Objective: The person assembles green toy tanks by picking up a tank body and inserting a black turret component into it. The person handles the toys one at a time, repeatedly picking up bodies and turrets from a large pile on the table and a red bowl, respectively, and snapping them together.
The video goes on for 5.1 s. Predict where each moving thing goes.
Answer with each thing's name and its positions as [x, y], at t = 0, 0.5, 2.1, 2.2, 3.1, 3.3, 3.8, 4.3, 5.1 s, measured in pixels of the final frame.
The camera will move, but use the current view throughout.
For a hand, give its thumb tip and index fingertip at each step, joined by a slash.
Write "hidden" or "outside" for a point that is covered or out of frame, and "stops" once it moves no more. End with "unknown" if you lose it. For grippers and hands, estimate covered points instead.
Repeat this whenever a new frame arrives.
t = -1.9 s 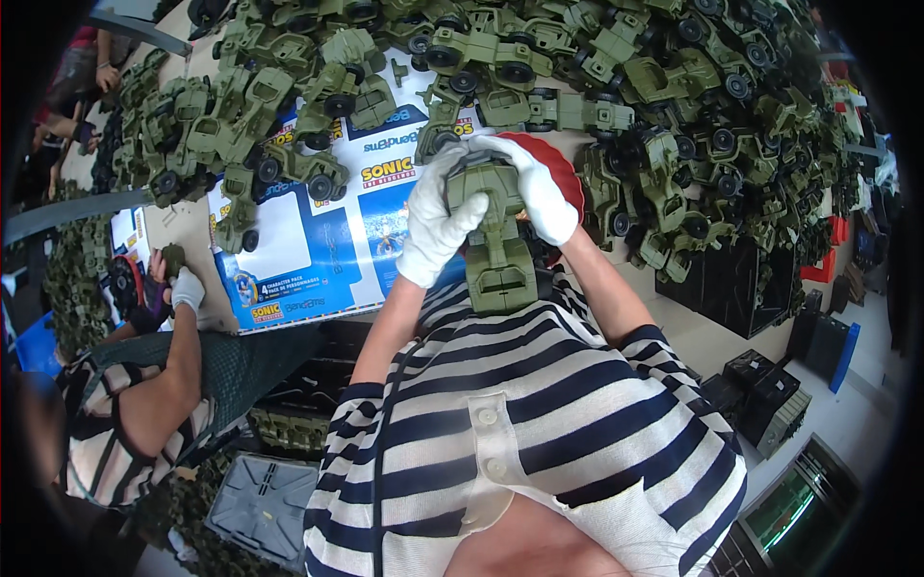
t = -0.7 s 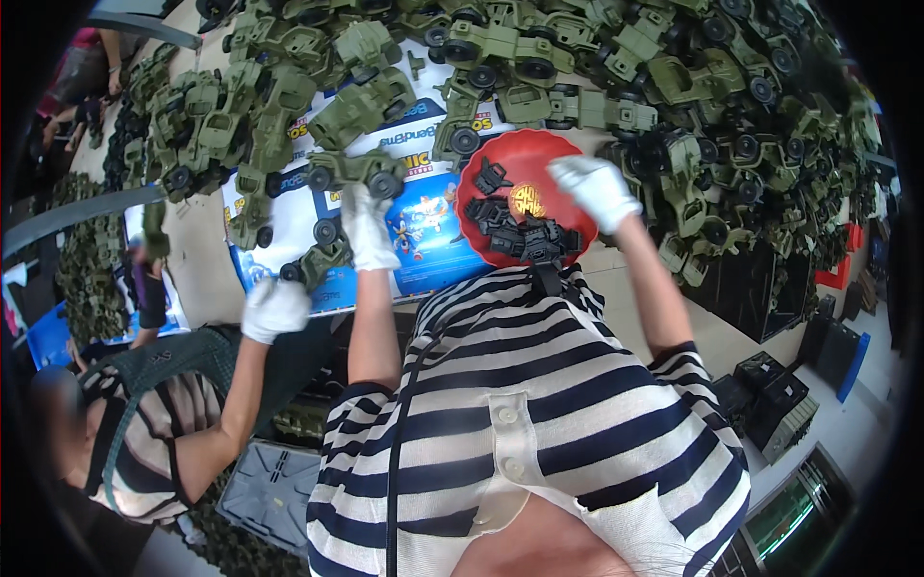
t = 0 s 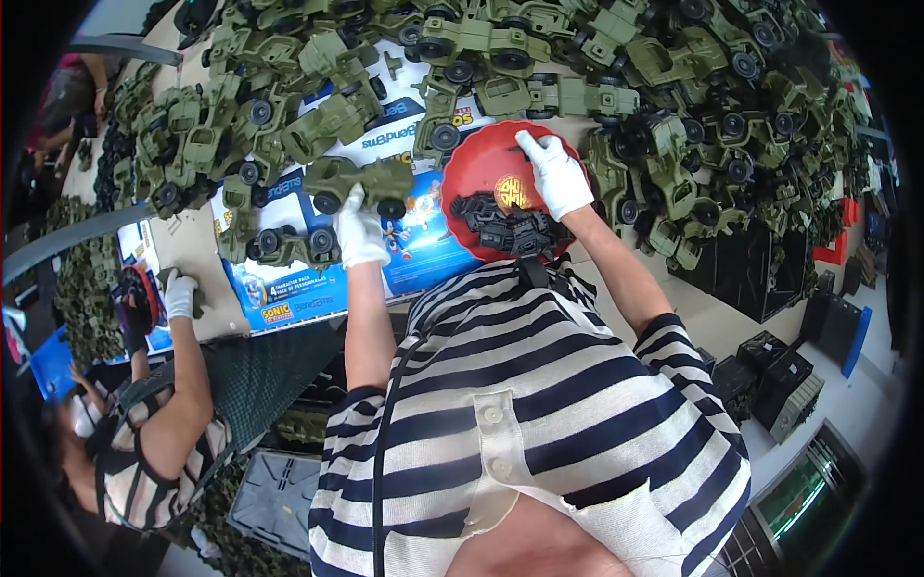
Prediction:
green toy vehicle body: [358, 185] [360, 205] [451, 253] [450, 254] [489, 221] [483, 230] [479, 236] [688, 91] hidden
green toy vehicle body: [293, 245] [293, 245] [293, 245] [293, 245] [293, 245] [293, 245] [293, 245] [302, 252] [392, 191]
black plastic toy part: [523, 147] [512, 186] [483, 174] [482, 174] [490, 142] [477, 154] [464, 163] hidden hidden
left hand: [358, 185]/[358, 175] [367, 189]/[340, 198] [476, 246]/[452, 192] [475, 246]/[454, 193] [500, 212]/[440, 152] [481, 193]/[445, 137] [436, 172]/[437, 157] [264, 233]/[248, 258] [405, 219]/[356, 181]
right hand: [537, 171]/[522, 140] [534, 192]/[512, 160] [508, 180]/[476, 162] [508, 180]/[478, 163] [515, 126]/[475, 134] [496, 141]/[469, 139] [460, 195]/[476, 143] [733, 83]/[712, 61] [525, 197]/[533, 174]

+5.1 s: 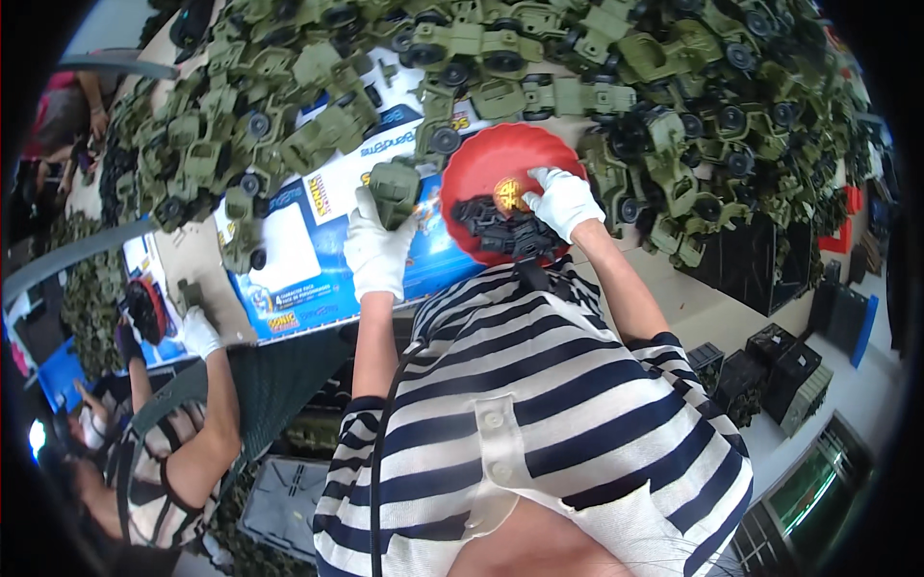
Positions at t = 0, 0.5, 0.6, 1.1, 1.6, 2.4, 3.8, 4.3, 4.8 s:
green toy vehicle body: [390, 199] [392, 221] [393, 241] [376, 238] [373, 244] [457, 260] [483, 242] [795, 30] hidden
black plastic toy part: hidden [513, 162] [518, 161] [505, 156] [516, 147] [489, 166] [460, 165] hidden hidden
left hand: [406, 225]/[355, 189] [391, 237]/[380, 203] [373, 237]/[381, 199] [379, 224]/[320, 233] [388, 227]/[353, 201] [484, 244]/[462, 188] [447, 183]/[426, 157] [415, 149]/[414, 139] [462, 144]/[414, 119]
right hand: [525, 199]/[531, 175] [522, 174]/[523, 148] [534, 170]/[529, 149] [503, 169]/[509, 134] [520, 168]/[516, 130] [506, 179]/[482, 156] [470, 194]/[475, 154] unknown

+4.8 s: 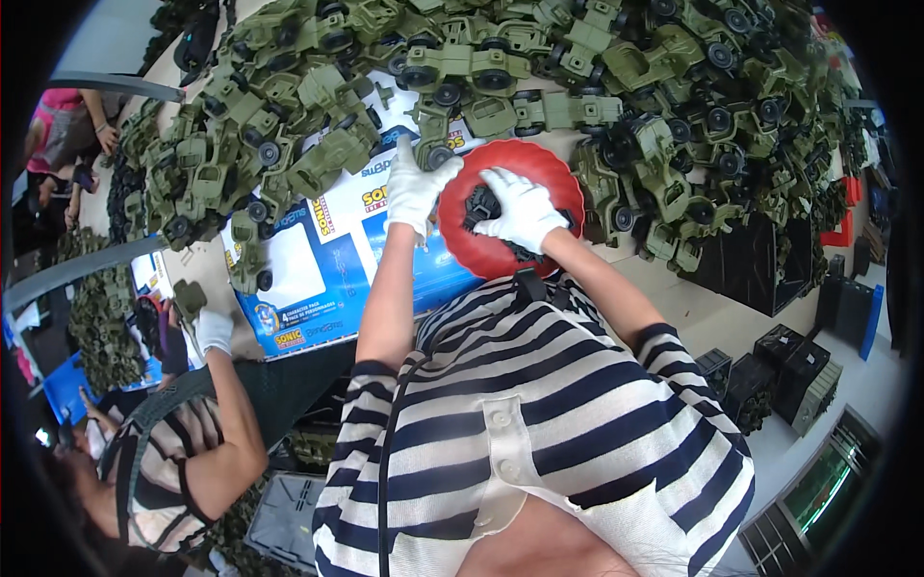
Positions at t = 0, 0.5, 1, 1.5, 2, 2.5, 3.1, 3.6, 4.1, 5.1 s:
green toy vehicle body: [433, 136] [414, 218] [409, 240] [404, 256] [430, 270] [434, 240] [455, 262] [468, 245] [482, 261] hidden
black plastic toy part: hidden [511, 177] [523, 176] [510, 169] [459, 210] [464, 185] [478, 174] [470, 163] [468, 190] hidden
left hand: [460, 161]/[415, 139] [395, 259]/[395, 234] [423, 293]/[417, 269] [419, 250]/[399, 221] [444, 265]/[441, 216] [454, 237]/[401, 181] [473, 243]/[467, 206] [489, 225]/[449, 179] [470, 220]/[450, 180] [340, 209]/[312, 207]
right hand: [488, 222]/[497, 172] [508, 193]/[513, 164] [531, 172]/[532, 160] [513, 174]/[513, 162] [476, 219]/[454, 195] [474, 218]/[469, 175] [502, 189]/[476, 162] [499, 159]/[467, 157] [477, 207]/[465, 180] [706, 60]/[687, 55]

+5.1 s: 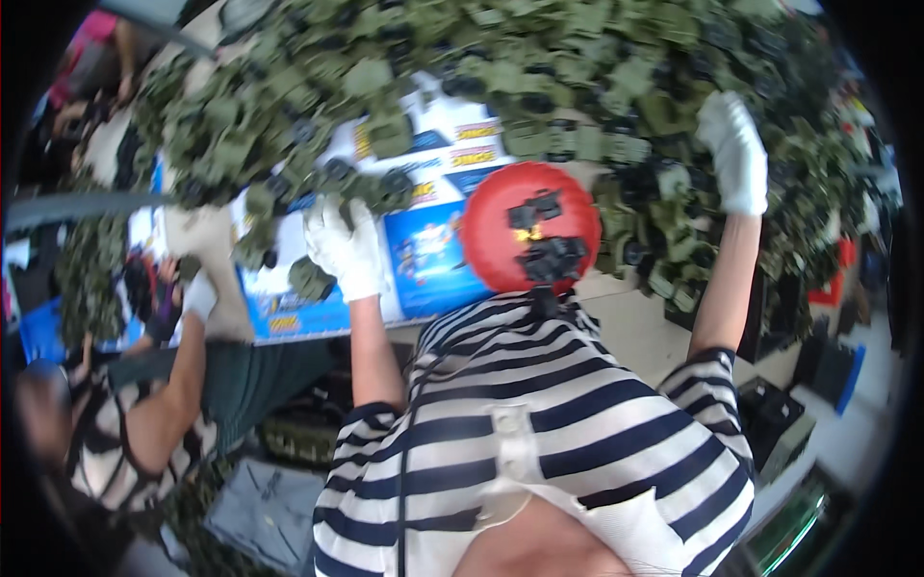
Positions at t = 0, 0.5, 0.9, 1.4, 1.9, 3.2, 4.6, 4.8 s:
green toy vehicle body: [321, 260] [362, 256] [378, 269] [377, 268] [459, 273] [500, 256] hidden hidden
green toy vehicle body: [367, 185] [367, 185] [367, 185] [367, 185] [367, 185] [367, 185] [375, 197] [397, 229]
black plastic toy part: [546, 205] [527, 194] [536, 192] [525, 216] [486, 193] [506, 180] hidden hidden
black plastic toy part: [521, 216] [521, 216] [521, 216] [521, 216] [521, 216] [521, 216] [521, 216] [496, 206]
left hand: [362, 204]/[334, 199] [393, 253]/[344, 233] [388, 293]/[395, 247] [382, 250]/[337, 260] [476, 273]/[454, 209] [518, 243]/[467, 187] [366, 198]/[371, 182] [390, 216]/[415, 202]
right hand: [730, 110]/[713, 103] [528, 212]/[536, 188] [534, 206]/[546, 176] [528, 206]/[533, 199] [493, 203]/[479, 182] [529, 169]/[495, 174] [589, 172]/[591, 157] [493, 218]/[504, 192]

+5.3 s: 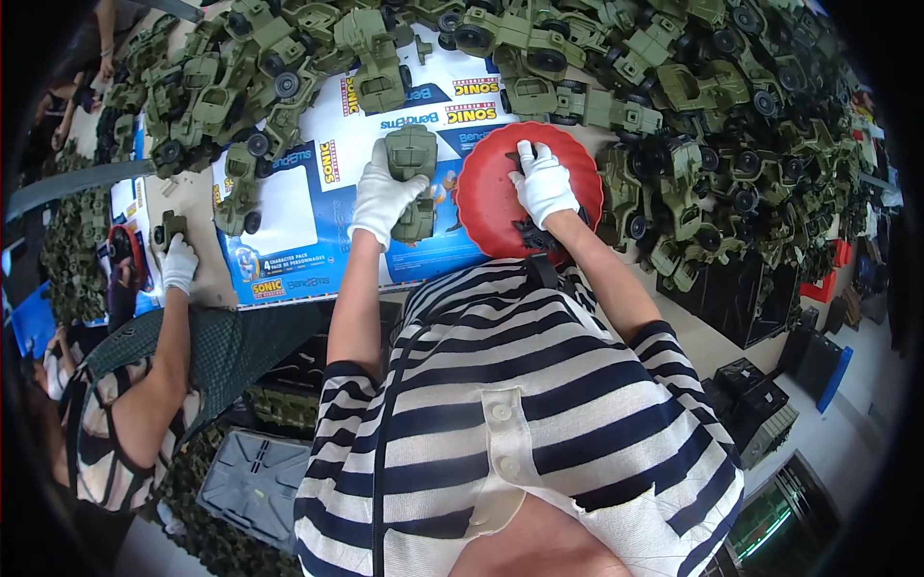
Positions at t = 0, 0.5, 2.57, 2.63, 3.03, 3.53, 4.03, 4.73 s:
green toy vehicle body: [410, 180] [406, 176] [490, 232] [489, 229] [484, 228] [837, 71] hidden hidden
green toy vehicle body: hidden hidden [324, 184] [324, 184] [324, 184] [324, 184] [362, 186] [391, 173]
left hand: [427, 178]/[389, 142] [412, 211]/[425, 150] [449, 160]/[468, 135] [436, 159]/[462, 138] [431, 149]/[439, 138] [494, 154]/[479, 131] [381, 201]/[346, 161] [407, 174]/[383, 143]
right hand: [514, 177]/[525, 142] [530, 174]/[537, 140] [484, 172]/[488, 138] [468, 200]/[483, 141] [472, 180]/[500, 139] [846, 116]/[825, 82] [547, 196]/[566, 186] [536, 156]/[535, 147]

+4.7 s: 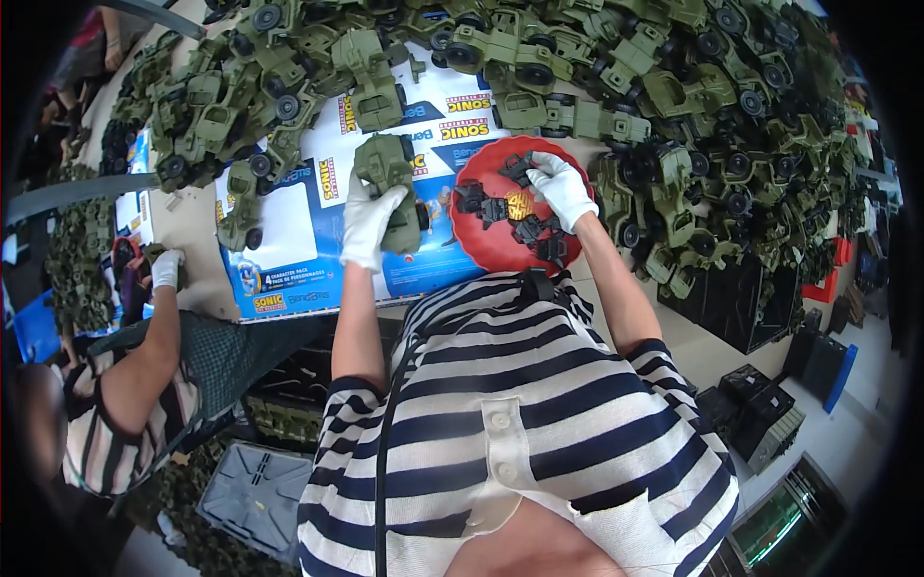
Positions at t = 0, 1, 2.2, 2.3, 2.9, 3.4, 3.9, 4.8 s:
green toy vehicle body: [387, 190] [472, 259] [500, 247] [564, 194] hidden hidden hidden hidden
green toy vehicle body: [368, 81] [368, 81] [368, 81] [368, 81] [372, 136] [410, 245] [451, 254] [469, 251]
black plastic toy part: [479, 203] [479, 203] [479, 203] [479, 203] [481, 202] [493, 182] [497, 198] [504, 171]
left hand: [403, 191]/[379, 161] [488, 257]/[480, 210] [496, 193]/[489, 156] [425, 111]/[409, 100] [391, 122]/[366, 104] [429, 250]/[408, 189] [471, 264]/[460, 197] [503, 242]/[475, 181]
right hand: [529, 170]/[528, 161] [534, 202]/[511, 167] [518, 179]/[508, 164] [603, 126]/[595, 111] [500, 213]/[506, 188] [509, 197]/[503, 189] [513, 220]/[491, 183] [529, 170]/[501, 162]

